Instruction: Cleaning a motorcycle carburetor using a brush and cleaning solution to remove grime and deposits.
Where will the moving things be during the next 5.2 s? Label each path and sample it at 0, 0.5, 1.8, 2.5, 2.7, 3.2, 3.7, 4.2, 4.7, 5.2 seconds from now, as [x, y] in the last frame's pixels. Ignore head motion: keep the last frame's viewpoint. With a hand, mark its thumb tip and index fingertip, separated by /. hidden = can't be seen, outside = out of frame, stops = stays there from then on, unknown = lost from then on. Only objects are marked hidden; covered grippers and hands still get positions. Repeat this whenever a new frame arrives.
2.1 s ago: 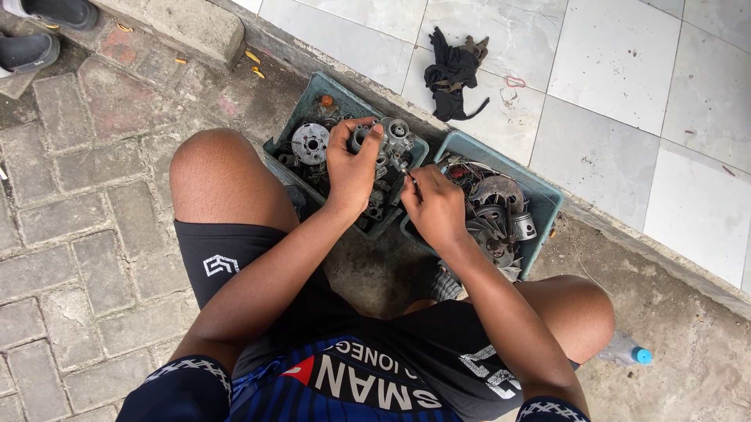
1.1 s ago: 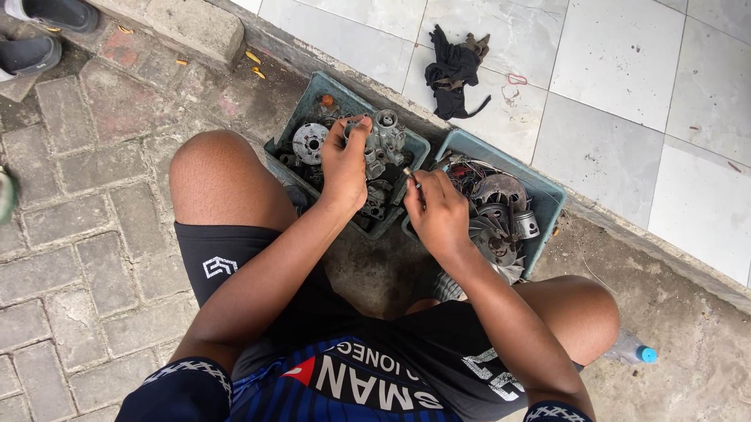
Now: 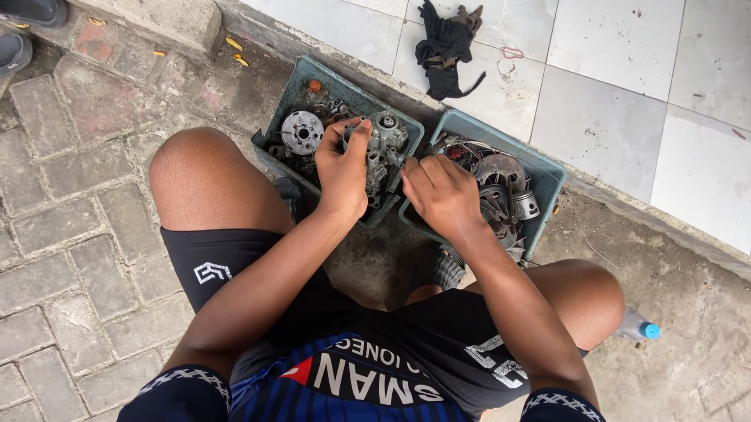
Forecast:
gray metal carburetor body: [379, 144] [380, 140] [325, 135] [327, 137] [326, 135] [315, 144] [322, 155] [320, 154] [326, 156] [333, 151]
small screwdriver: [405, 169] [405, 155] hidden hidden hidden hidden [409, 217] stops
blue-teal plastic bin with wires: [488, 188] [488, 188] [484, 189] [486, 184] [481, 184] [476, 183] stops
left hand: [361, 122]/[361, 132] [366, 118]/[358, 133] [305, 111]/[310, 120] [312, 115]/[316, 124] [309, 112]/[313, 123] [296, 121]/[303, 129] [309, 132]/[307, 133] [306, 130]/[310, 135] [313, 130]/[317, 135] [319, 125]/[323, 128]
right hand: [402, 170]/[407, 161] [407, 168]/[405, 157] [419, 164]/[428, 172] [412, 172]/[413, 183] [407, 174]/[410, 187] [412, 167]/[420, 179] [352, 206]/[345, 210] [354, 204]/[347, 205] [361, 205]/[353, 210] [417, 146]/[413, 137]

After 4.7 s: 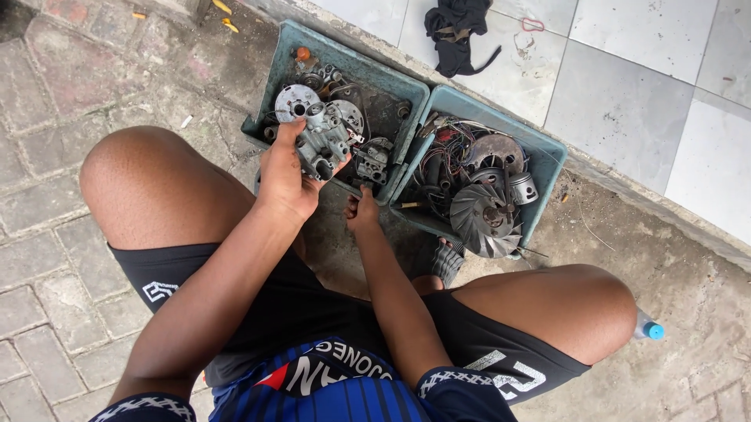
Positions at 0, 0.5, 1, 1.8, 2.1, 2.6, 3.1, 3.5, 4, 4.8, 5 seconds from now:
gray metal carburetor body: [323, 143] [331, 137] [334, 135] [336, 138] [336, 138] [333, 137] [341, 132] [345, 129] [384, 155] [414, 165] [425, 167]
left hand: [307, 114]/[313, 117] [314, 109]/[319, 111] [318, 104]/[322, 107] [325, 98]/[325, 100] [321, 104]/[323, 107] [315, 109]/[321, 113] [317, 108]/[321, 118] [324, 107]/[317, 115] [373, 127]/[363, 129] [390, 140]/[418, 117] [407, 160]/[426, 145]
right hand: [362, 187]/[353, 191] [423, 125]/[419, 116] [429, 105]/[431, 101] [420, 105]/[434, 76] [414, 115]/[417, 119] [390, 116]/[392, 100] [387, 106]/[391, 100] [376, 106]/[379, 102] [443, 141]/[423, 127] [433, 176]/[437, 131] [443, 163]/[438, 136]

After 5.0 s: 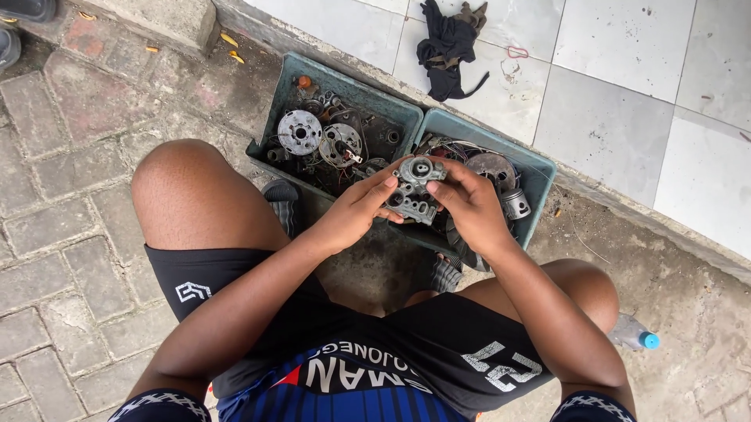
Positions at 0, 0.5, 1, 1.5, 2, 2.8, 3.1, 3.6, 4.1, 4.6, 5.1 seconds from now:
gray metal carburetor body: [414, 189] [377, 173] [382, 177] [378, 189] [379, 185] [395, 195] [396, 194] [381, 203] [383, 173] [414, 188] [343, 134]
left hand: [395, 182]/[414, 168] [344, 131]/[385, 152] [353, 142]/[387, 146] [365, 169]/[373, 163] [373, 174]/[379, 176] [385, 208]/[396, 160] [387, 182]/[394, 169] [378, 164]/[386, 182] [372, 157]/[381, 161] [397, 170]/[420, 180] [323, 124]/[356, 116]
right hand: [431, 185]/[427, 160] [471, 145]/[470, 151] [434, 206]/[425, 202] [406, 217]/[390, 207] [387, 217]/[372, 184] [410, 218]/[422, 187] [424, 199]/[424, 181] [375, 233]/[374, 202] [519, 168]/[509, 173] [480, 209]/[497, 218] [497, 211]/[494, 217]

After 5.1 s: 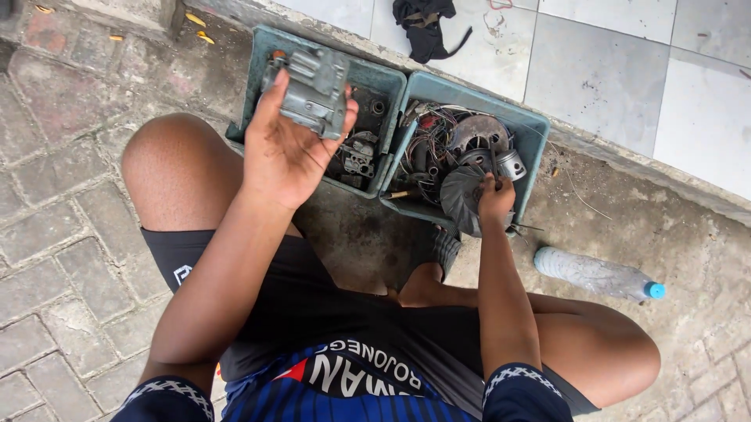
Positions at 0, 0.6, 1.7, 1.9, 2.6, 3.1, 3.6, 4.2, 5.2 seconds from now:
gray metal carburetor body: [311, 90] [263, 60] [284, 97] [301, 103] [330, 110] [336, 108] [357, 122] [344, 114] [341, 120]
finned metal pulley with rod: [472, 199] [427, 125] [323, 115] [332, 117] stops
dark round plate with holes: [475, 163] [475, 163] [475, 163] [475, 163] [475, 163] [475, 163] [475, 163] [486, 178] [489, 148]
dull gray piston: hidden hidden [414, 188] [414, 188] [440, 186] [493, 135] [492, 123] stops
left hand: [285, 78]/[323, 70] [233, 47]/[270, 46] [257, 78]/[295, 90] [279, 87]/[315, 100] [311, 94]/[339, 100] [318, 91]/[340, 95] [343, 105]/[364, 113] [325, 98]/[345, 116] [327, 99]/[349, 118]
right hand: [492, 173]/[490, 180] [457, 118]/[453, 133] [335, 132]/[338, 127] [408, 146]/[418, 151] [446, 182]/[445, 184] [471, 164]/[471, 161] [402, 173]/[408, 160] [440, 186]/[466, 182] [444, 175]/[468, 160]

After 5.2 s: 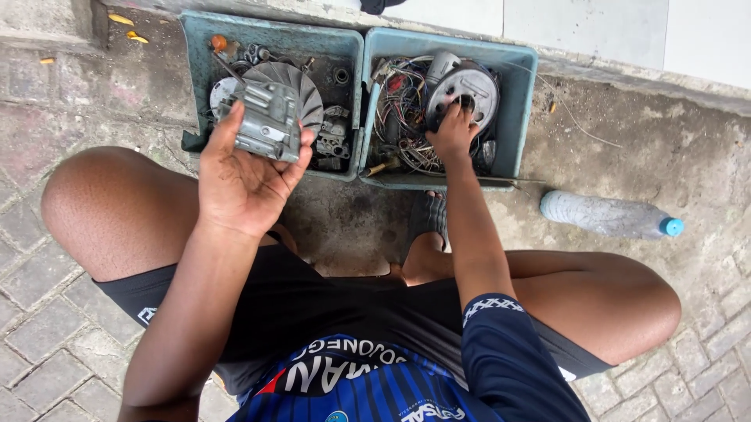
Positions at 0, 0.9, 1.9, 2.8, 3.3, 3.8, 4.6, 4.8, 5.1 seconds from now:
gray metal carburetor body: [265, 118] [232, 121] [133, 127] [101, 119] [119, 113] [134, 97] [203, 105] [168, 104] [131, 124]
finned metal pulley with rod: [285, 101] [285, 101] [272, 107] [339, 18] [466, 58] [433, 78] [424, 115] [417, 117] [417, 116]
dark round plate with holes: [462, 101] [507, 88] [428, 140] stops
rusty round plate with holes: [468, 75] [528, 66] hidden hidden hidden hidden hidden hidden hidden
left hand: [237, 99]/[276, 111] [200, 107]/[237, 101] [92, 120]/[121, 112] [60, 105]/[108, 100] [80, 101]/[122, 93] [108, 101]/[139, 86] [194, 107]/[155, 94] [162, 109]/[145, 89] [121, 126]/[114, 113]
right hand: [427, 135]/[450, 113] [511, 94]/[514, 80] [261, 115]/[277, 89] [379, 1]/[376, 18] [502, 18]/[495, 45] [454, 41]/[453, 66] [429, 86]/[427, 112] [420, 94]/[416, 113] [323, 57]/[338, 62]

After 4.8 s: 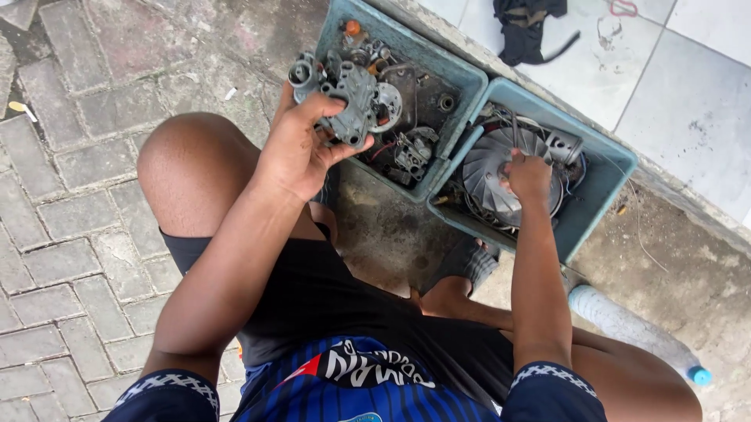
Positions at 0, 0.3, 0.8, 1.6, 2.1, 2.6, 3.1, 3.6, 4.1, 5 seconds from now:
gray metal carburetor body: [340, 98] [292, 97] [252, 99] [251, 103] [248, 104] [250, 106] [248, 112] [260, 109] [311, 115] [313, 123]
silver perforated disc: [345, 86] [345, 86] [324, 86] [329, 95] [408, 102] hidden hidden hidden hidden hidden
round stator plate with coils: [385, 107] [385, 107] [385, 107] [385, 107] [385, 107] [377, 109] [386, 114] [366, 109] [358, 101] [358, 101]
small grimy carburetor part: [414, 152] [414, 152] [414, 152] [414, 152] [414, 152] [414, 152] [414, 152] [414, 152] [408, 154] [417, 131]
left hand: [340, 105]/[323, 75] [291, 100]/[277, 78] [245, 96]/[214, 108] [242, 102]/[216, 116] [239, 104]/[228, 101] [246, 106]/[235, 105] [246, 113]/[237, 112] [261, 112]/[248, 109] [313, 116]/[302, 112] [314, 127]/[299, 112]
right hand: [518, 154]/[504, 167] [452, 87]/[461, 96] [330, 114]/[328, 66] [351, 103]/[356, 97] [428, 104]/[441, 86] [379, 134]/[378, 99] [413, 99]/[421, 103] [380, 90]/[406, 98] [399, 163]/[415, 130] [408, 151]/[426, 109]

